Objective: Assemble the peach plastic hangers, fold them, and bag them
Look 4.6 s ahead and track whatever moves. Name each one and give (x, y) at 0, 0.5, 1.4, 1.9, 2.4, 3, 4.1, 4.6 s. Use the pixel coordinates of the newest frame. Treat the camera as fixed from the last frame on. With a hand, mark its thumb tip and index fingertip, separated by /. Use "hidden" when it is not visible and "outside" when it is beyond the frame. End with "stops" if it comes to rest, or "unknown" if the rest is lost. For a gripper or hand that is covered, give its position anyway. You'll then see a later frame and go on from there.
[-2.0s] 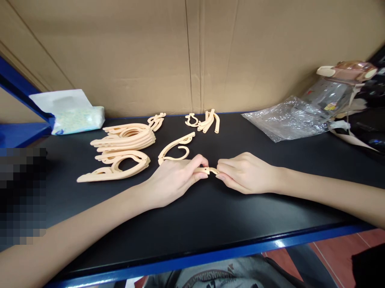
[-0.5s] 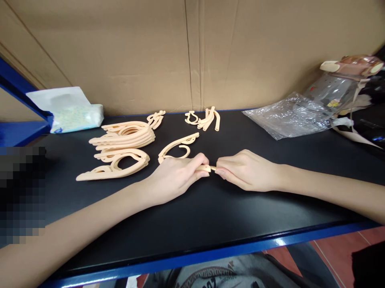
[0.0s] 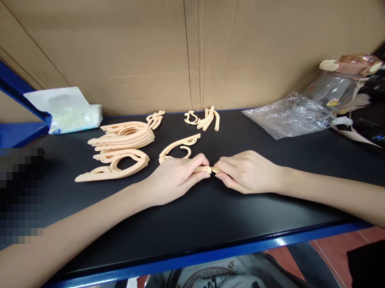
peach folding plastic hanger: (179, 155) (181, 156) (188, 168) (189, 166) (193, 164) (207, 168) (203, 170) (203, 169)
left hand: (209, 173)/(204, 173) (209, 175)/(206, 168) (191, 157)/(189, 151) (182, 153)/(186, 151) (168, 159)/(190, 151) (192, 166)/(205, 158) (208, 187)/(207, 147) (208, 185)/(205, 152)
right hand: (218, 174)/(223, 174) (214, 180)/(222, 174) (217, 186)/(213, 177) (220, 181)/(214, 179) (227, 169)/(216, 176) (221, 156)/(214, 161) (214, 176)/(208, 169) (213, 185)/(212, 162)

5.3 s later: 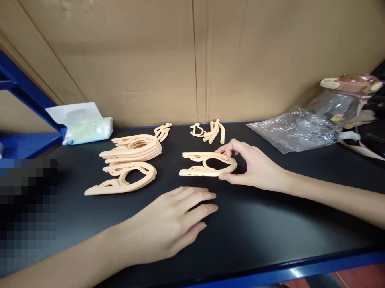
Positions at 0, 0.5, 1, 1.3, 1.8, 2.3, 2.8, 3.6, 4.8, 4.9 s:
peach folding plastic hanger: (209, 164) (129, 173) (116, 180) (118, 179) (120, 179) (122, 177) stops
peach notched hanger end piece: hidden hidden hidden hidden hidden hidden (158, 133) (165, 134) (217, 157) (217, 157)
peach notched hanger end piece: hidden hidden hidden hidden hidden hidden (160, 136) (166, 139) (194, 154) (195, 155)
left hand: (201, 224)/(218, 212) (177, 231)/(194, 229) (165, 242)/(182, 248) (166, 241)/(181, 247) (100, 198)/(89, 184) (103, 187)/(99, 188) (100, 189)/(92, 185) (205, 189)/(208, 179) (211, 192)/(208, 160) (213, 194)/(208, 161)
right hand: (221, 175)/(230, 160) (144, 183)/(153, 165) (125, 191)/(132, 175) (119, 196)/(134, 172) (138, 189)/(146, 167) (144, 182)/(149, 171) (162, 172)/(164, 160) (173, 136)/(165, 137) (205, 126)/(201, 125) (204, 127)/(201, 126)

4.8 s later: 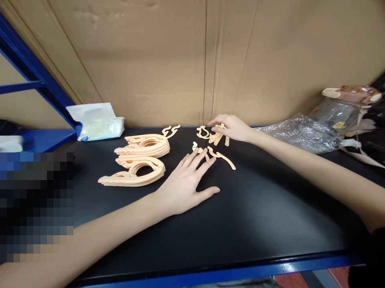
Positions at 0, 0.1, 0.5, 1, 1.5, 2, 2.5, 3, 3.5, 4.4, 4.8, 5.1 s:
peach plastic hanger hook: (203, 134) (203, 134) (202, 134) (207, 145) (213, 166) (213, 166) (213, 166) (220, 173) (224, 187) (223, 181) (222, 174) (227, 171)
peach curved hanger arm: hidden hidden hidden hidden hidden (225, 140) (226, 136) (223, 148) (218, 158) (220, 161) stops
peach curved hanger arm: hidden hidden hidden hidden hidden (228, 141) (229, 139) (224, 151) (221, 158) stops
peach notched hanger end piece: (223, 158) (223, 158) (223, 158) (223, 158) (223, 158) (223, 158) (223, 158) (224, 163) (223, 173) (231, 174) stops
peach notched hanger end piece: (203, 154) (203, 154) (208, 160) (213, 163) (212, 164) (212, 164) (212, 164) (220, 170) (226, 180) (232, 179) stops
left hand: (218, 189)/(215, 160) (220, 191)/(215, 161) (218, 190)/(218, 169) (214, 177)/(215, 153) (214, 177)/(211, 158) (214, 176)/(209, 159) (214, 176)/(209, 159) (216, 182)/(219, 167) (217, 187)/(219, 168) (218, 186)/(211, 182) (219, 182)/(217, 181) (223, 176)/(217, 180)
right hand: (212, 128)/(208, 127) (211, 129)/(207, 129) (200, 136)/(202, 138) (210, 146)/(211, 147) (216, 163)/(216, 164) (217, 134)/(213, 135) (229, 136)/(227, 138) (225, 150)/(227, 149) (214, 162)/(220, 164) (228, 189)/(226, 181) (235, 174)/(233, 176) (239, 168)/(236, 169)

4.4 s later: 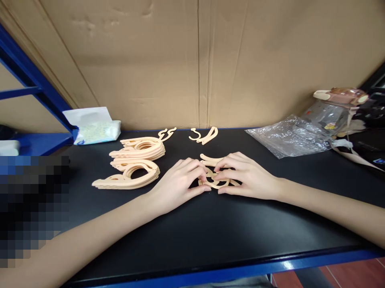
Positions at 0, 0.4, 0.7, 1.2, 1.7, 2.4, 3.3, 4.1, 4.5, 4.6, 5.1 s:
peach plastic hanger hook: (215, 183) (214, 176) (218, 173) (227, 143) (226, 153) (227, 143) (230, 142) (216, 151) (217, 149) (217, 148) (219, 152)
peach curved hanger arm: (212, 163) (212, 163) (212, 164) (209, 161) (211, 164) (211, 162) (211, 162) (207, 167) (209, 167) (208, 168) (201, 167)
left hand: (210, 188)/(204, 184) (210, 183)/(209, 182) (215, 178)/(209, 181) (227, 162)/(220, 162) (225, 165)/(219, 166) (220, 171)/(220, 166) (211, 172)/(211, 170) (215, 171)/(208, 177) (214, 171)/(212, 173) (214, 171)/(213, 172) (213, 171)/(213, 175)
right hand: (220, 190)/(218, 183) (226, 176)/(224, 177) (230, 170)/(227, 171) (229, 162)/(223, 159) (228, 167)/(229, 161) (229, 157)/(234, 155) (231, 154)/(234, 155) (226, 159)/(220, 159) (226, 159)/(221, 159) (226, 160)/(221, 160) (226, 165)/(222, 165)

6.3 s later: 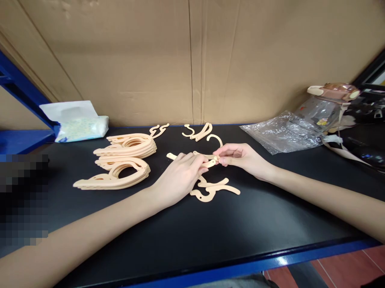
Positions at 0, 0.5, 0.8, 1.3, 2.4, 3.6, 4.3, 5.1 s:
peach plastic hanger hook: (215, 142) (212, 150) (215, 142) (212, 147) (214, 140) (185, 138) (192, 145) (196, 148)
peach curved hanger arm: (193, 162) (192, 162) (193, 161) (193, 162) (190, 162) (176, 173) (181, 177) (182, 180)
peach curved hanger arm: (204, 156) (204, 156) (204, 156) (204, 156) (204, 156) (213, 157) (216, 158) (217, 162)
left hand: (206, 166)/(207, 168) (205, 166)/(205, 172) (204, 166)/(209, 167) (206, 167)/(210, 168) (205, 166)/(208, 162) (193, 150)/(196, 155) (200, 156)/(203, 161) (206, 163)/(206, 162)
right hand: (219, 161)/(214, 157) (217, 170)/(215, 166) (219, 160)/(217, 157) (218, 161)/(214, 159) (215, 168)/(210, 151) (218, 157)/(220, 159) (218, 160)/(219, 159) (218, 164)/(218, 162)

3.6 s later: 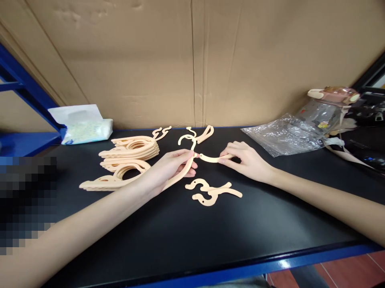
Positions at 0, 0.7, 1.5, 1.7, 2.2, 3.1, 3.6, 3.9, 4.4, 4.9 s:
peach plastic hanger hook: (188, 141) (195, 147) (199, 150) (200, 150) (199, 148) (208, 136) (224, 139) (224, 145) (227, 146) (235, 142)
peach curved hanger arm: (179, 174) (184, 178) (185, 182) (185, 182) (186, 182) (197, 156) (204, 163) (208, 165) (212, 162) (214, 162)
peach curved hanger arm: (215, 159) (218, 160) (219, 164) (219, 164) (221, 167) (228, 148) (254, 163) (258, 162) (259, 160) (263, 161)
left hand: (196, 152)/(198, 157) (203, 159)/(206, 163) (208, 165)/(208, 164) (208, 165)/(209, 164) (208, 165)/(209, 164) (201, 159)/(202, 155) (206, 165)/(211, 162) (208, 168)/(211, 165) (202, 174)/(198, 172) (197, 191)/(201, 185)
right hand: (220, 159)/(222, 162) (220, 162)/(221, 161) (221, 166)/(220, 164) (221, 167)/(221, 165) (220, 167)/(222, 167) (228, 145)/(232, 152) (220, 167)/(212, 155) (219, 169)/(212, 162) (220, 165)/(216, 164) (219, 166)/(219, 166)

